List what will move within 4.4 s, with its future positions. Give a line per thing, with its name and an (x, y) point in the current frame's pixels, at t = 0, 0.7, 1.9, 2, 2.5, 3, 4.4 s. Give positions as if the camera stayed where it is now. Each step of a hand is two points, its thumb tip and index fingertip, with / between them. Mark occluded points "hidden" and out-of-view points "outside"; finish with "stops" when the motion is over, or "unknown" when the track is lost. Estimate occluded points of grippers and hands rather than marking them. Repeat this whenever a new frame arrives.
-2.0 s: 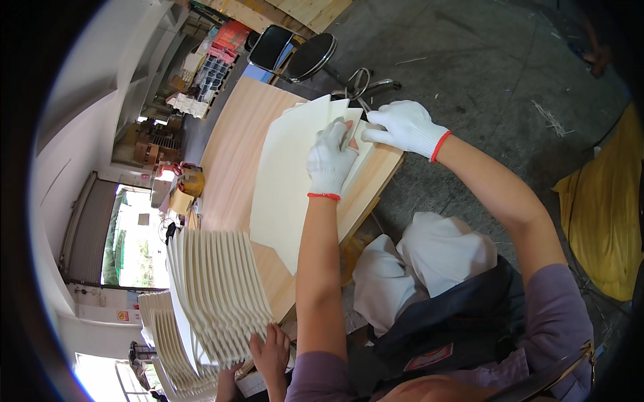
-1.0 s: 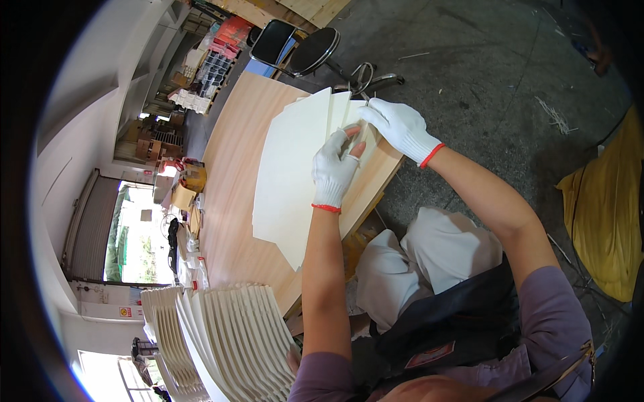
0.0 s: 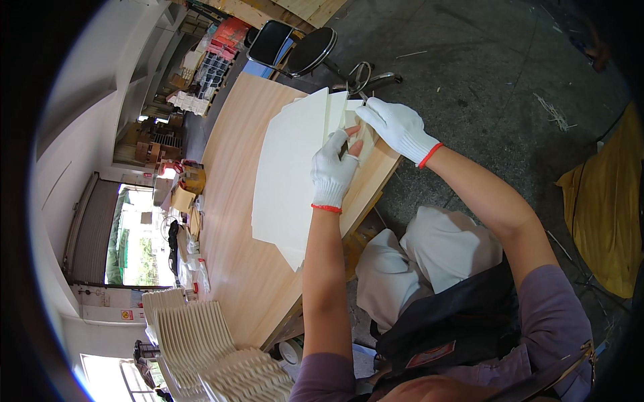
fanned bunch of cream paper sheets: (291, 171) (290, 172) (287, 171) (287, 171) (282, 179) (282, 177) (247, 280)
left hand: (357, 145)/(354, 130) (355, 141)/(355, 127) (350, 140)/(346, 128) (351, 138)/(347, 127) (344, 144)/(327, 133) (276, 266)/(300, 246) (261, 315)/(267, 305)
right hand: (360, 113)/(369, 114) (361, 114)/(370, 114) (368, 130)/(380, 122) (369, 128)/(383, 121) (330, 121)/(326, 128) (324, 128)/(322, 125) (345, 108)/(344, 115)

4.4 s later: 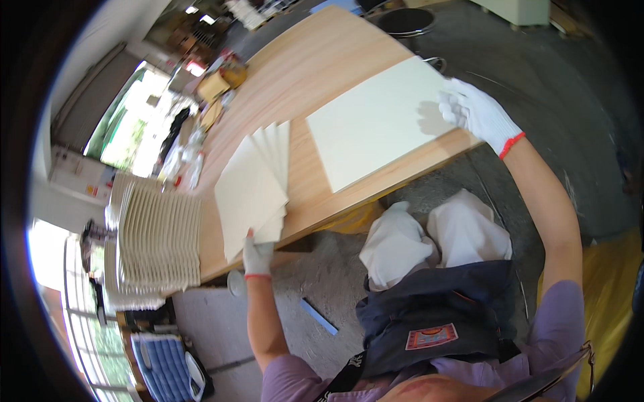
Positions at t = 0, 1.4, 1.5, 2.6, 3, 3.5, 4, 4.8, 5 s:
bunch of cream paper sheets: (377, 123) (364, 117) stops
left hand: (250, 230)/(258, 223) (437, 122)/(439, 108) (437, 123)/(438, 109) (436, 113)/(439, 100) (439, 123)/(439, 107) (438, 119)/(441, 108) (437, 123)/(444, 102) (440, 118)/(441, 106) (440, 120)/(441, 107)
right hand: (454, 82)/(444, 87) (459, 96)/(457, 104) (459, 97)/(457, 103) (458, 99)/(457, 103) (458, 98)/(458, 103) (457, 99)/(458, 103) (460, 111)/(468, 116) (457, 99)/(458, 104) (457, 100)/(459, 104)

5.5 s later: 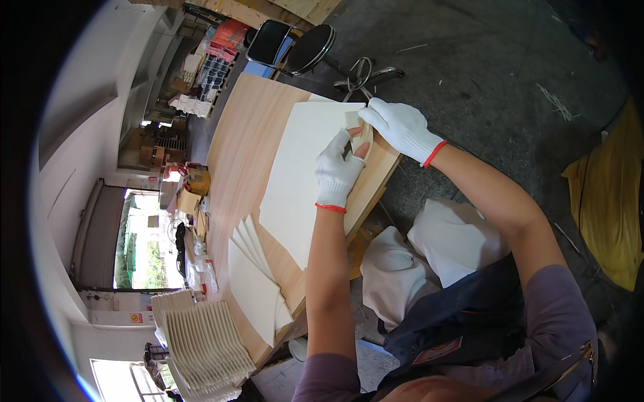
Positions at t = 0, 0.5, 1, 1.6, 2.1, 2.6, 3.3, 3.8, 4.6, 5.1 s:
bunch of cream paper sheets: (299, 178) (300, 177) (299, 178) (300, 177) (299, 176) (298, 180) (357, 225) (285, 308) (254, 284) (262, 287)
left hand: (365, 149)/(357, 133) (366, 147)/(358, 131) (364, 145)/(358, 130) (363, 147)/(358, 131) (353, 142)/(347, 116) (361, 144)/(341, 115) (335, 284)/(356, 263) (308, 345)/(302, 334) (265, 310)/(271, 304) (293, 329)/(305, 319)
right hand: (364, 115)/(373, 115) (365, 114)/(375, 114) (365, 114)/(374, 114) (365, 113)/(376, 115) (362, 113)/(376, 116) (356, 124)/(373, 128) (447, 125)/(438, 125) (407, 187)/(404, 192) (305, 291)/(313, 293) (239, 240)/(236, 224)

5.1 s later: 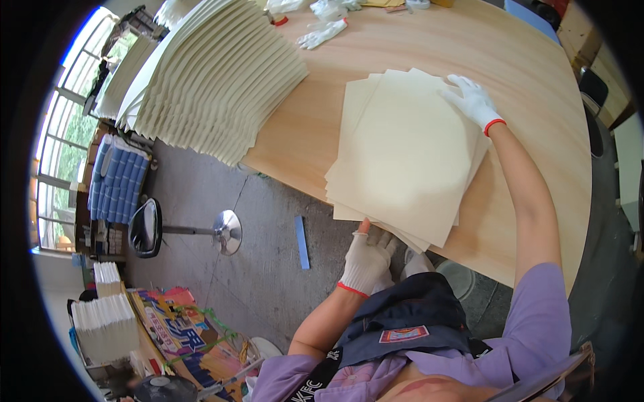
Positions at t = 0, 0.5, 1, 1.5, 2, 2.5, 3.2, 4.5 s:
fanned bunch of cream paper sheets: (354, 116) (341, 123) (323, 137) (290, 84) hidden hidden hidden hidden
bunch of cream paper sheets: (404, 156) (380, 180) (353, 204) (306, 182) (121, 36) (161, 53) (175, 47) (175, 47)
left hand: (364, 220)/(372, 217) (344, 235)/(350, 230) (296, 236)/(298, 226) (241, 239)/(240, 221) (102, 102)/(106, 91) (132, 93)/(146, 101) unknown
right hand: (444, 92)/(452, 78) (430, 123)/(440, 108) (423, 258)/(404, 269) (353, 238)/(356, 220) (157, 0)/outside (197, 12)/(202, 21) (114, 39)/(101, 57) (141, 179)/(146, 175)

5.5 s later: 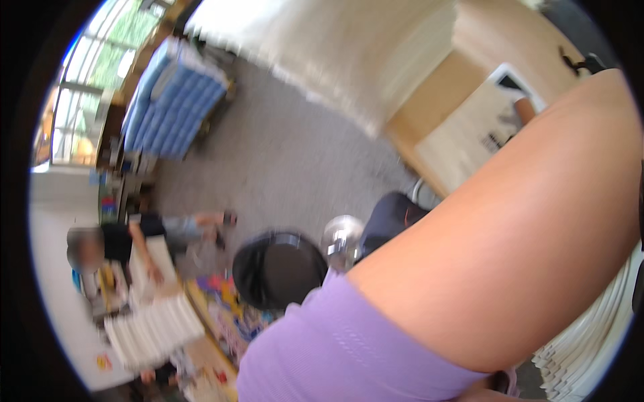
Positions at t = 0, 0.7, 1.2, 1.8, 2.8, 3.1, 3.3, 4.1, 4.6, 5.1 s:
brown glasses case: (524, 111) (524, 111) (524, 111) (524, 111) (513, 130) (497, 138) (499, 138) (484, 129) (482, 142) (540, 150)
thin-framed eyeglasses: hidden (565, 53) (548, 19) (555, 14) (495, 130) (490, 130) (493, 130) (495, 122) (479, 140) hidden
right hand: (490, 226)/(489, 220) (569, 55)/(568, 60) (542, 25)/(543, 30) (560, 33)/(559, 34) (510, 132)/(520, 139) (502, 137)/(510, 136) (502, 137)/(510, 135) (493, 136)/(505, 127) (531, 150)/(533, 145) (539, 160)/(532, 158)

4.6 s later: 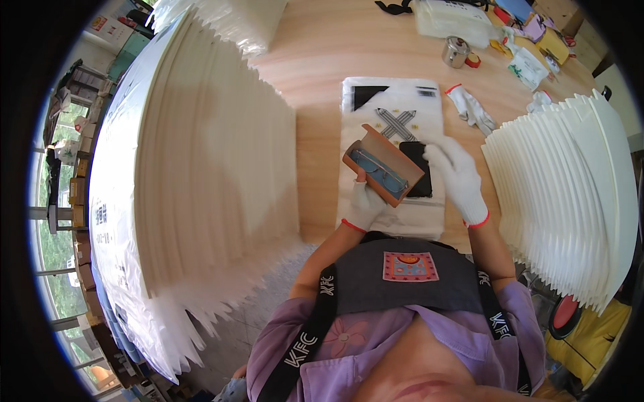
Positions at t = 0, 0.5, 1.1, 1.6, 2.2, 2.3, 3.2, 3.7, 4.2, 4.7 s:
brown glasses case: (382, 167) (435, 117) (487, 91) (487, 91) (487, 91) (487, 91) hidden hidden hidden hidden
black smartphone: (417, 168) (417, 168) (423, 169) (470, 154) (469, 158) (469, 158) hidden hidden hidden hidden
left hand: (359, 165)/(377, 155) (369, 160)/(377, 152) (403, 178)/(403, 178) (383, 185)/(375, 166) (276, 288)/(261, 281) (255, 294)/(237, 290) (243, 294)/(231, 298) (298, 289)/(289, 291) (313, 287)/(306, 286) (323, 285)/(322, 281)
right hand: (428, 155)/(426, 141) (441, 132)/(434, 134) (425, 166)/(429, 159) (466, 152)/(479, 137) (393, 168)/(390, 146) (393, 167)/(391, 146) (350, 182)/(341, 163) (338, 189)/(329, 172) (339, 190)/(330, 174) (345, 195)/(336, 179)

